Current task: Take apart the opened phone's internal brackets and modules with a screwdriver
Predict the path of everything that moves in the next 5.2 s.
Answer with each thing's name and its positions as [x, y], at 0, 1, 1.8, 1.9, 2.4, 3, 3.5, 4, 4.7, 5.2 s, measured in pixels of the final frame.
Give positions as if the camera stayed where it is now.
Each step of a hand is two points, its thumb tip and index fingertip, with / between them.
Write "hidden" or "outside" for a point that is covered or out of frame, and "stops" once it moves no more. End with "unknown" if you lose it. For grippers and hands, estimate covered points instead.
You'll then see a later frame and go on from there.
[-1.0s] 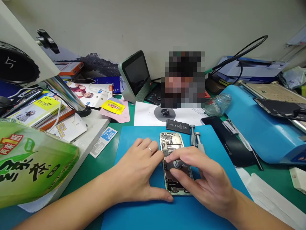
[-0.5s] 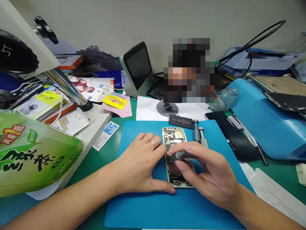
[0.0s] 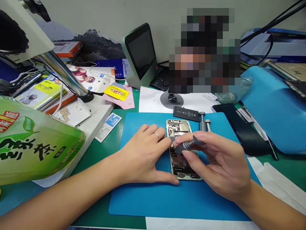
gray precision screwdriver: [186, 146] [184, 148] [180, 155] [180, 155] [179, 153] [179, 152] [180, 149] stops
right hand: [187, 153]/[194, 133] [184, 154]/[188, 137] [182, 157]/[179, 154] [181, 158]/[180, 154] [182, 156]/[183, 147] [179, 156]/[181, 144] [178, 155]/[183, 139] [181, 154]/[184, 140] [179, 155]/[182, 138] [180, 155]/[183, 137]

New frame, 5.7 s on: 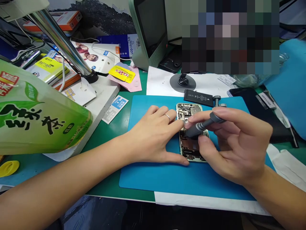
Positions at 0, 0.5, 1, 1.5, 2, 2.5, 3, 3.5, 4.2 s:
gray precision screwdriver: [200, 127] [200, 126] [204, 124] [213, 119] [224, 113] [246, 104] [258, 101] [254, 102] [253, 106]
left hand: [190, 166]/[180, 128] [190, 166]/[178, 129] [189, 165]/[178, 129] [193, 153]/[175, 131] [190, 132]/[184, 134] [172, 117]/[168, 122] [177, 136]/[168, 139] [178, 135]/[169, 137] [192, 142]/[187, 143]
right hand: [193, 136]/[207, 109] [193, 135]/[208, 108] [194, 130]/[209, 103] [200, 126]/[229, 97] [217, 120]/[255, 88] [230, 112]/[287, 81] [239, 107]/[296, 78] [235, 107]/[291, 79] [231, 112]/[283, 86]

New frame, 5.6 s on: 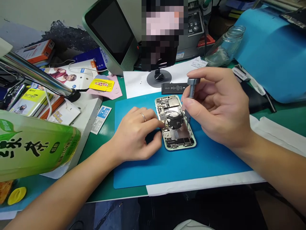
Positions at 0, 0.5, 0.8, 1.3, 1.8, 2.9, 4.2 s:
gray precision screwdriver: [190, 99] [181, 127] [175, 132] [173, 132] [170, 124] [173, 127] [187, 111]
left hand: [159, 128]/[162, 128] [149, 117]/[152, 119] [149, 117]/[152, 119] [149, 116]/[152, 120] [143, 113]/[148, 115] [143, 113]/[147, 116] [141, 110]/[145, 113]
right hand: [183, 101]/[185, 79] [175, 132]/[174, 129] [171, 134]/[165, 134] [170, 133]/[167, 136] [164, 127]/[163, 130] [170, 128]/[168, 131] [189, 91]/[184, 102]

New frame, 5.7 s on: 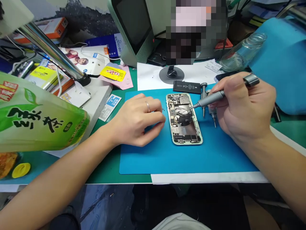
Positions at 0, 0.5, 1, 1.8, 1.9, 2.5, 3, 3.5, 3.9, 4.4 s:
gray precision screwdriver: [218, 96] [228, 97] [228, 96] [224, 99] [225, 98] [228, 102] [242, 92] [236, 129] [234, 127] [234, 127]
left hand: [163, 122]/[160, 125] [163, 127]/[159, 130] [163, 127]/[159, 129] [163, 126]/[154, 129] [163, 126]/[153, 129] [161, 124]/[150, 129] [162, 111]/[148, 120] [163, 109]/[148, 119] [177, 136]/[163, 126] [185, 152]/[165, 123]
right hand: [228, 76]/[216, 91] [237, 72]/[221, 94] [232, 78]/[217, 99] [228, 78]/[215, 99] [229, 78]/[215, 99] [232, 75]/[218, 99] [226, 81]/[229, 106] [219, 112]/[221, 108] [201, 128]/[194, 127] [174, 155]/[180, 126]

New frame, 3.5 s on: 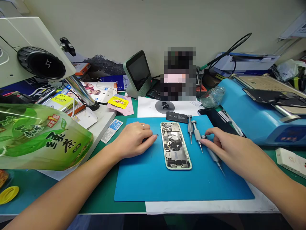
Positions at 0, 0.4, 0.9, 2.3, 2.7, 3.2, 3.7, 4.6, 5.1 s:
small metal phone module: [168, 154] [168, 154] [168, 154] [167, 154] [167, 153] [149, 127] [146, 148] [147, 154] [147, 155]
left hand: [156, 135]/[144, 144] [167, 160]/[156, 150] [174, 176]/[158, 148] [171, 158]/[166, 153] [171, 156]/[167, 153] [151, 129]/[149, 129] [149, 151]/[147, 148] [148, 158]/[146, 154] [150, 158]/[146, 154]
right hand: [199, 140]/[203, 137] [185, 153]/[181, 153] [166, 180]/[170, 151] [167, 178]/[166, 150] [170, 178]/[167, 150] [200, 172]/[192, 150] [215, 184]/[206, 164] unknown

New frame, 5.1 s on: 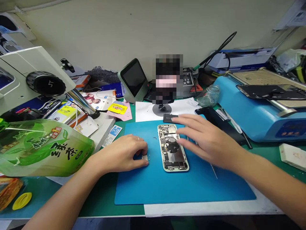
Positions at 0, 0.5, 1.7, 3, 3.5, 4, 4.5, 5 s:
left hand: [148, 160]/[144, 157] [146, 160]/[144, 156] [144, 159]/[139, 156] [149, 155]/[139, 157] [149, 147]/[137, 153] [149, 143]/[143, 147] [157, 156]/[159, 149] [156, 156]/[159, 149]
right hand: [179, 142]/[176, 137] [174, 110]/[175, 105] [149, 155]/[153, 157] unknown

